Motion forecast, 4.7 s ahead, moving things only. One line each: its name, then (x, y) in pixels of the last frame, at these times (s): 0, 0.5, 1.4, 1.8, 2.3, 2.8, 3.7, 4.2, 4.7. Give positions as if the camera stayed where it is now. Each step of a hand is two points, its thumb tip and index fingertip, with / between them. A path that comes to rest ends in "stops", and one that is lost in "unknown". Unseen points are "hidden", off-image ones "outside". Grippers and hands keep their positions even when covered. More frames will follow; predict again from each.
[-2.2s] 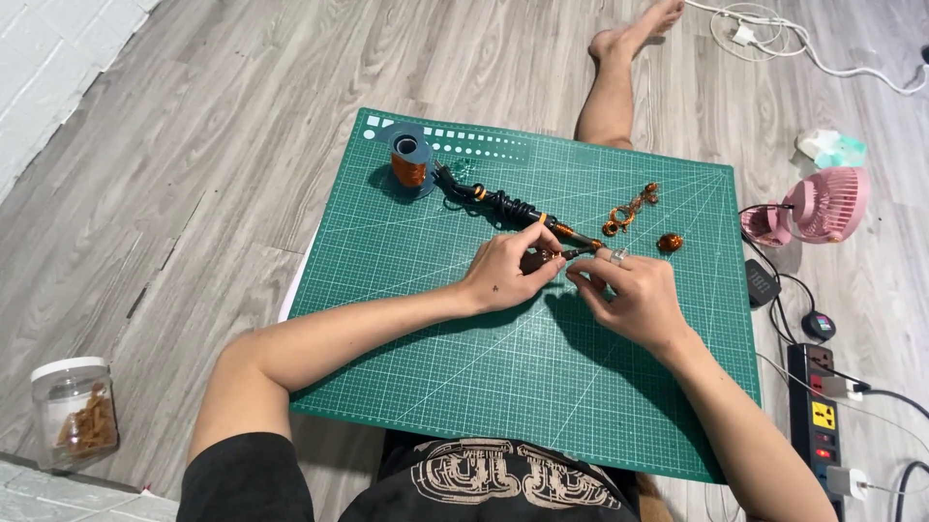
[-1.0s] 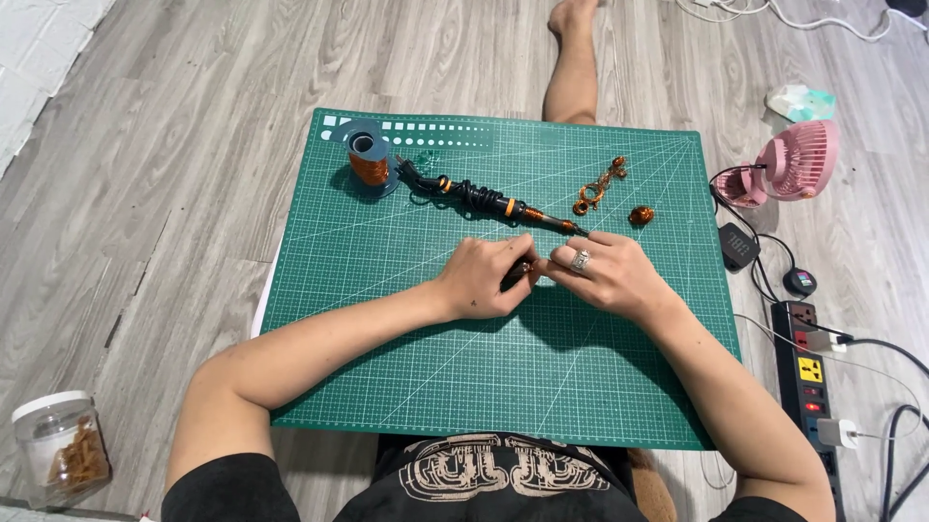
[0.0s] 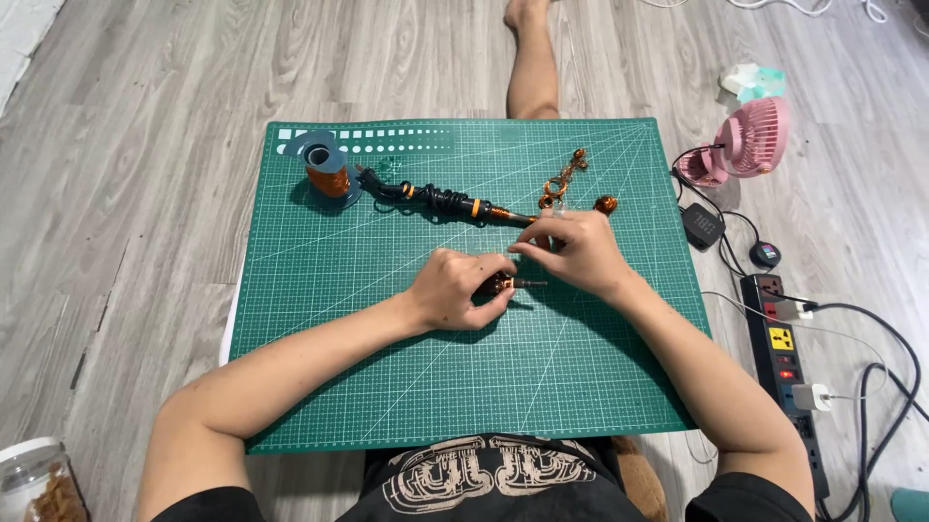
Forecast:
small dark-handled screwdriver: (502, 283) (478, 250) (491, 258) (494, 264) (497, 270) (499, 280) (500, 267) (478, 234) (510, 267)
left hand: (510, 287)/(510, 274) (489, 252)/(483, 248) (502, 261)/(491, 255) (500, 265)/(489, 262) (503, 289)/(488, 270) (489, 288)/(497, 271) (501, 269)/(512, 254) (490, 244)/(488, 218) (502, 270)/(514, 246)
right hand: (517, 245)/(524, 245) (514, 261)/(514, 262) (518, 252)/(491, 247) (518, 255)/(492, 252) (518, 253)/(504, 259) (531, 232)/(512, 234) (539, 219)/(522, 227) (527, 250)/(509, 250) (528, 243)/(529, 243)

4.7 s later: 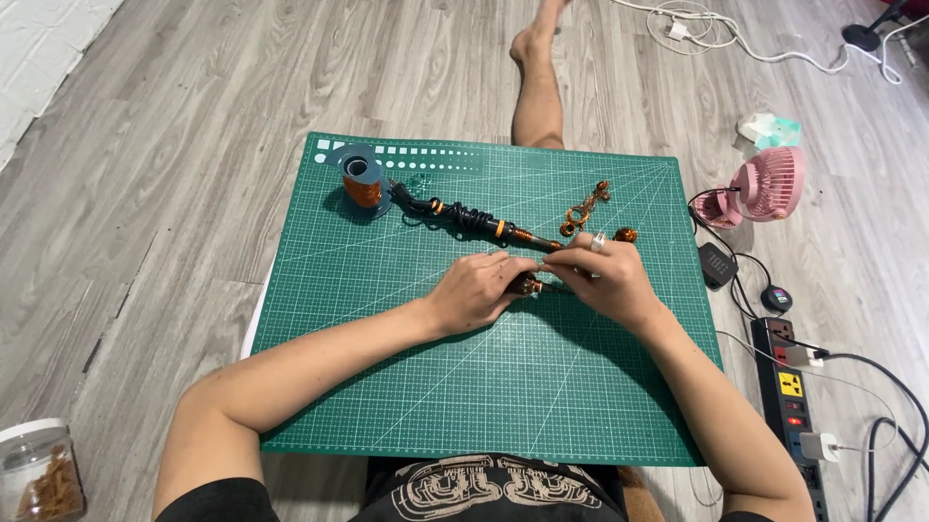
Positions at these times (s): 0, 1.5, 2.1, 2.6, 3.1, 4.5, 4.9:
left hand: (521, 288)/(534, 266) (524, 289)/(535, 272) (519, 279)/(527, 264) (531, 298)/(539, 285) (522, 296)/(534, 281) (530, 286)/(544, 273) (529, 284)/(544, 271)
right hand: (550, 264)/(552, 264) (543, 264)/(543, 263) (538, 264)/(539, 270) (547, 274)/(546, 272) (744, 258)/(764, 227) (693, 357)/(714, 324) (677, 349)/(714, 320)

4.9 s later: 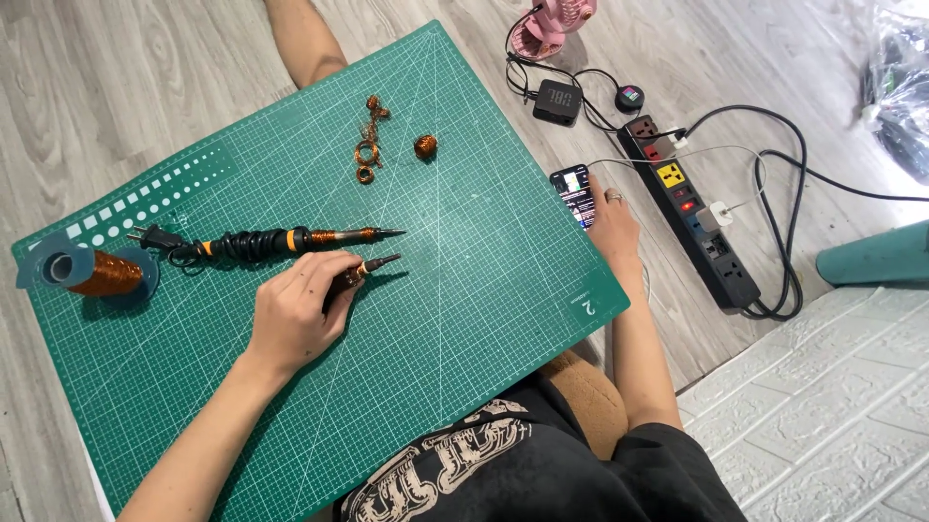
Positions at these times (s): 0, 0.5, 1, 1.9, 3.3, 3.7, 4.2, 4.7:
black and orange soldering iron with wrapped cord: (267, 244) (267, 244) (267, 244) (267, 244) (273, 266) (283, 259) (284, 256) (286, 251)
small dark-handled screwdriver: (357, 273) (356, 277) (366, 288) (358, 285) (334, 288) (361, 290) (369, 284) (372, 288)
left hand: (356, 276)/(357, 258) (355, 280)/(355, 263) (365, 294)/(363, 275) (358, 290)/(357, 277) (346, 278)/(339, 272) (375, 296)/(360, 275) (372, 288)/(365, 276) (372, 290)/(365, 281)
right hand: (572, 222)/(590, 176) (580, 232)/(605, 180) (641, 164)/(638, 157) (366, 295)/(318, 253) (349, 264)/(344, 269) (361, 261)/(356, 260) (364, 261)/(354, 261) (374, 256)/(352, 243)

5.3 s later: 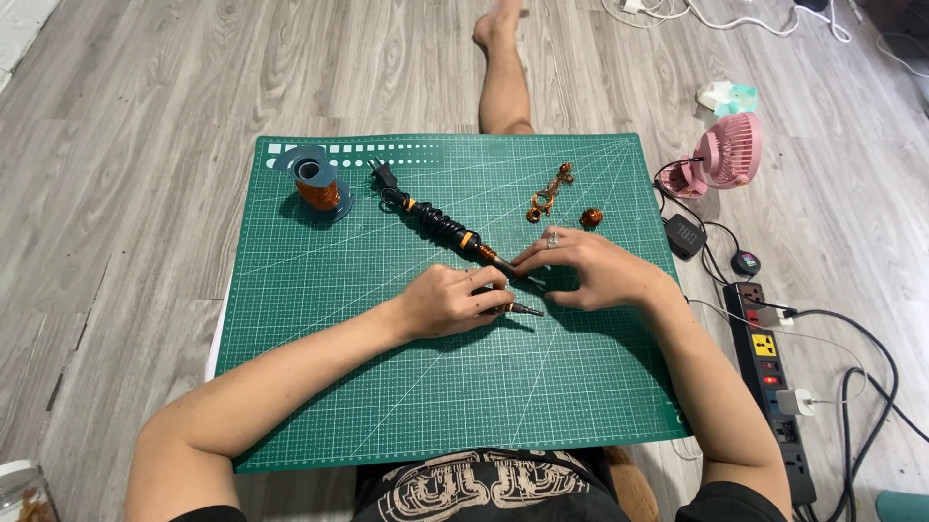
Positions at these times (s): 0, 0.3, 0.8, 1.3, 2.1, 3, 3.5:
black and orange soldering iron with wrapped cord: (450, 232) (450, 230) (450, 227) (438, 221) (435, 209) (449, 213) (449, 213)
right hand: (549, 297)/(520, 274) (546, 296)/(522, 278) (537, 308)/(532, 286) (518, 298)/(520, 294) (516, 276)/(514, 278) (535, 258)/(529, 256) (541, 254)/(535, 263)

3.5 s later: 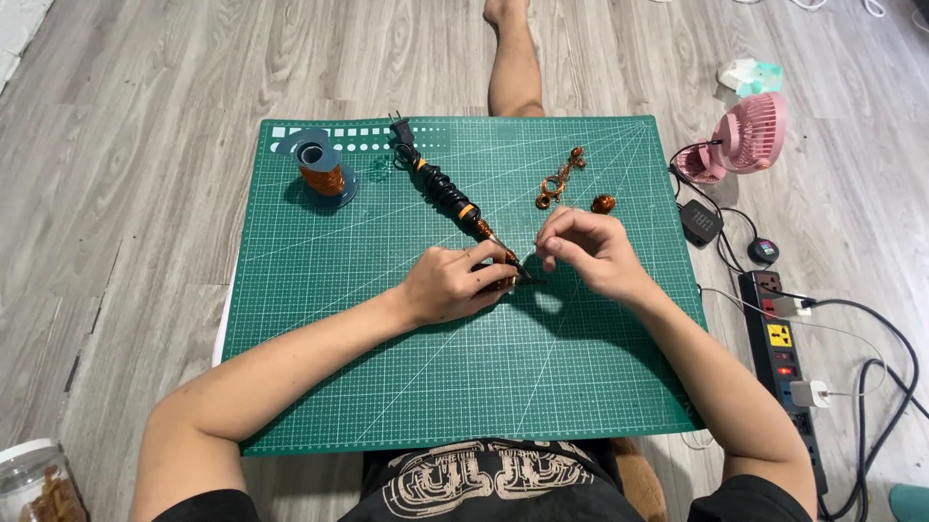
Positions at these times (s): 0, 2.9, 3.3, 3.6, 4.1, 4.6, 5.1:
left hand: (507, 283)/(509, 274) (504, 278)/(508, 270) (505, 278)/(507, 270) (506, 278)/(507, 271) (505, 276)/(507, 269) (502, 280)/(507, 267) (502, 281)/(485, 280)
right hand: (548, 241)/(541, 251) outside outside outside/(560, 518) outside/(553, 521) outside/(528, 513) (585, 297)/(527, 311)

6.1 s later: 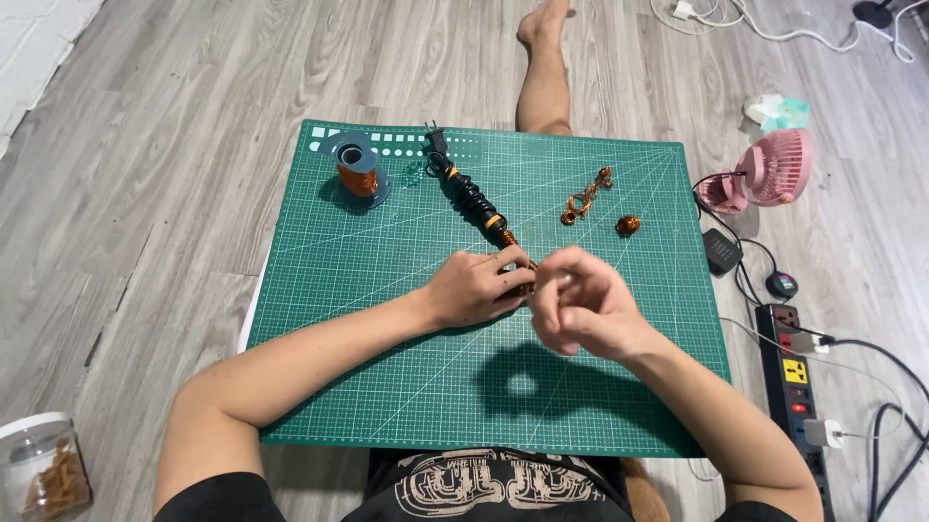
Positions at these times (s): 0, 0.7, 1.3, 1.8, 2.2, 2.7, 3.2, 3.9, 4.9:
right hand: (563, 314)/(540, 255) (616, 283)/(573, 267) (614, 288)/(573, 283) outside (542, 500)/(523, 511) outside outside outside/(566, 521) outside

